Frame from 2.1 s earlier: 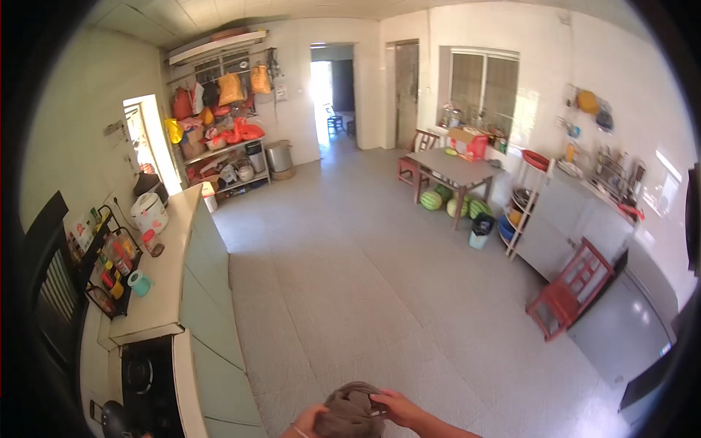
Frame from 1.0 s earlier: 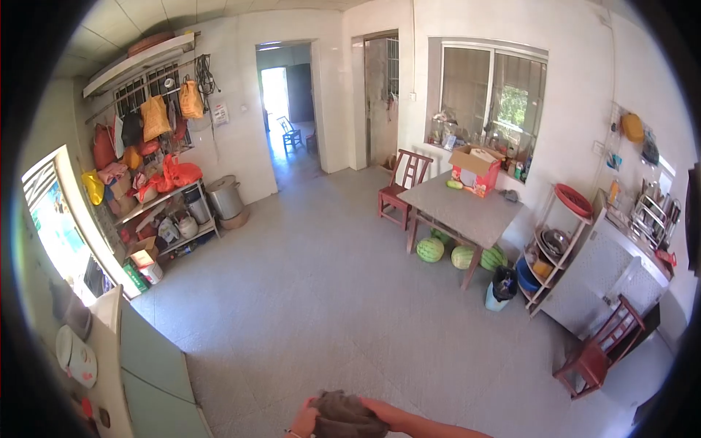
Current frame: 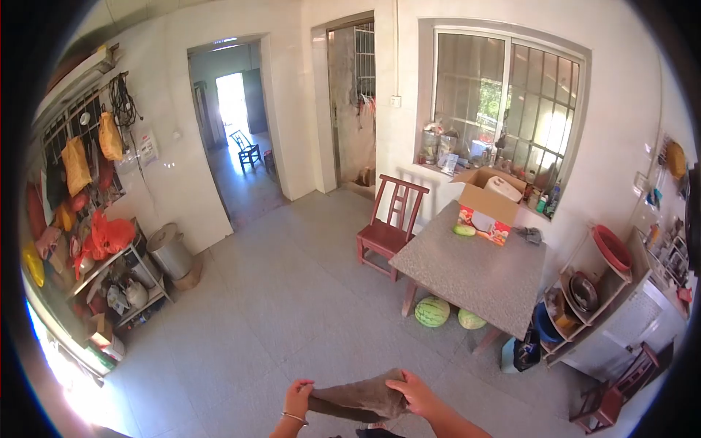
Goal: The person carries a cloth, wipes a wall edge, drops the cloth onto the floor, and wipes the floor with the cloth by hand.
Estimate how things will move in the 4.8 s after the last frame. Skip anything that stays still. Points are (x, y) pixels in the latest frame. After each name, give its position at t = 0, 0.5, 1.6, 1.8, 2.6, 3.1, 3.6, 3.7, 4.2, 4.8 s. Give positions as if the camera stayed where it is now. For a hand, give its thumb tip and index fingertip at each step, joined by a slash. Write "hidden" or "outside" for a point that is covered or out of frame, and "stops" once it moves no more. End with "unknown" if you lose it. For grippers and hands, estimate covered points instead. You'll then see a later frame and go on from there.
gray-brown cloth: (357, 400) (331, 283) (344, 159) (332, 147) (313, 126) (308, 116) (311, 129) (311, 130) (311, 120) (260, 139)
left hand: (310, 384)/(310, 381) (309, 282)/(308, 278) (290, 256)/(289, 257) (285, 237)/(284, 240) (282, 205)/(282, 207) (270, 170)/(270, 172) (276, 173)/(275, 175) (277, 168)/(276, 170) (269, 177)/(268, 180) (248, 174)/(248, 176)
right hand: (385, 381)/(384, 375) (360, 263)/(362, 259) (333, 161)/(333, 160) (323, 147)/(324, 146) (312, 128)/(310, 127) (305, 118)/(305, 119) (306, 129)/(307, 131) (306, 129)/(307, 131) (310, 119)/(307, 121) (257, 138)/(257, 140)

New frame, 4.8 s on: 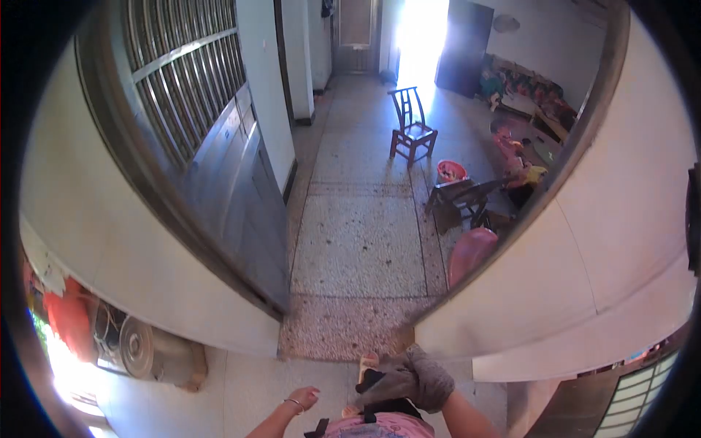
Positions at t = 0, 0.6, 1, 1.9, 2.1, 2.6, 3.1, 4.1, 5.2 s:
gray-brown cloth: (412, 381) (416, 309) (417, 269) (371, 164) (361, 142) (385, 135) (390, 113) (410, 91) (429, 77)

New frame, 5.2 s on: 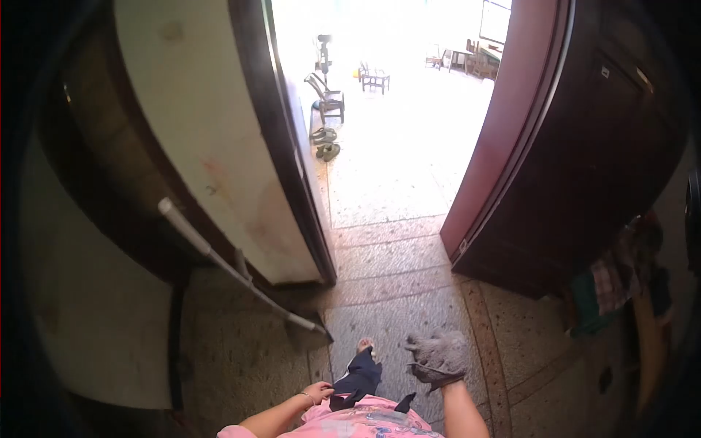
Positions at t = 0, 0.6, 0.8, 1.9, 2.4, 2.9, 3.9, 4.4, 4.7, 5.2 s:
gray-brown cloth: (438, 358) (445, 304) (443, 263) (440, 217) (390, 201) stops
left hand: (335, 390)/(333, 389) (365, 306)/(363, 308) (372, 263)/(370, 264) (377, 167)/(373, 172) (385, 165)/(382, 170) (377, 160)/(376, 165) (339, 139)/(338, 146) (329, 137)/(334, 140) (330, 125)/(332, 131) (316, 135)/(317, 138)
right hand: (407, 367)/(412, 356) (437, 243)/(441, 239) (441, 195)/(445, 193) (426, 151)/(427, 152) (409, 163)/(408, 166) (419, 172)/(422, 181) (361, 134)/(367, 134) (361, 124)/(365, 127) (362, 126)/(365, 130) (350, 116)/(350, 122)

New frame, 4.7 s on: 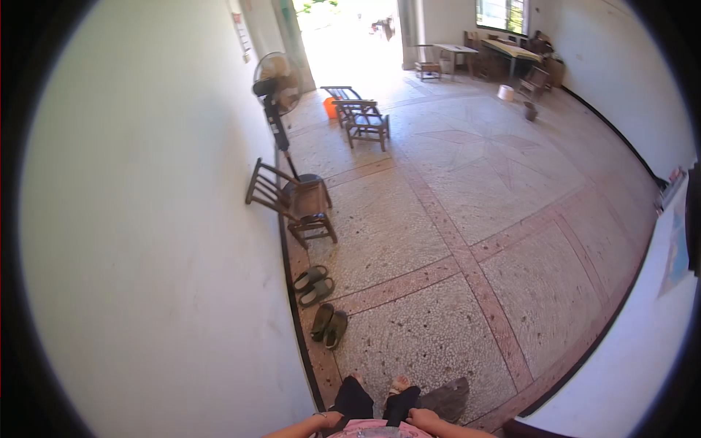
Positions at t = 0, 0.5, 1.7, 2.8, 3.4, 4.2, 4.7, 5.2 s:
gray-brown cloth: (445, 401) (445, 401) hidden (482, 386) (464, 354) (468, 346) (438, 335) (372, 320)
left hand: (339, 424)/(345, 420) (311, 395)/(315, 396) unknown
right hand: (404, 420)/(410, 418) (378, 425)/(381, 429) unknown

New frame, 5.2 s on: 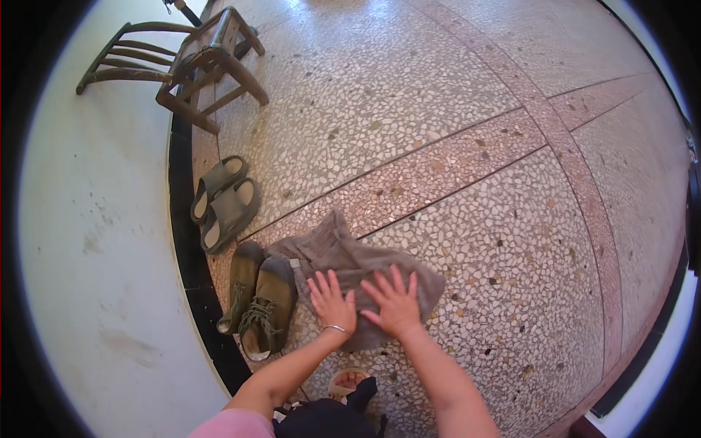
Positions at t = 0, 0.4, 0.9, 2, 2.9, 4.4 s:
gray-brown cloth: (356, 279) (359, 212) (347, 161) (368, 177) (476, 131) (556, 172)
left hand: (356, 293)/(334, 270) (367, 214)/(353, 190) (357, 158)/(340, 139) (377, 194)/(363, 172) (474, 134)/(465, 113) (556, 176)/(559, 156)
right hand: (364, 314)/(364, 284) (372, 240)/(379, 208) (365, 180)/(367, 152) (390, 206)/(384, 178) (486, 139)/(483, 120) (561, 185)/(565, 170)

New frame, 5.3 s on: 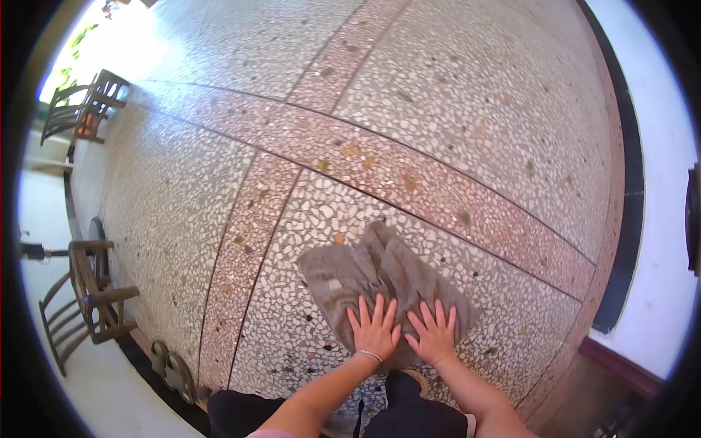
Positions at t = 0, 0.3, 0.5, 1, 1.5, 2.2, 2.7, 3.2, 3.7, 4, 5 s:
gray-brown cloth: (386, 293) (416, 264) (429, 202) (438, 161) (439, 268) (494, 226) (514, 207) (470, 314) (535, 242) (549, 214) (332, 293)
left hand: (397, 324)/(392, 298) (422, 280)/(427, 253) (436, 210)/(438, 181) (440, 162)/(437, 136) (445, 301)/(449, 273) (500, 243)/(508, 218) (512, 220)/(520, 196) (468, 346)/(484, 326) (531, 254)/(544, 234) (546, 221)/(556, 203) (332, 319)/(312, 297)
right hand: (406, 335)/(409, 312) (426, 292)/(433, 269) (442, 220)/(448, 197) (448, 170)/(452, 148) (447, 315)/(458, 291) (496, 255)/(508, 234) (512, 231)/(527, 213) (453, 358)/(471, 345) (527, 263)/(539, 249) (544, 230)/(554, 217) (344, 324)/(332, 300)

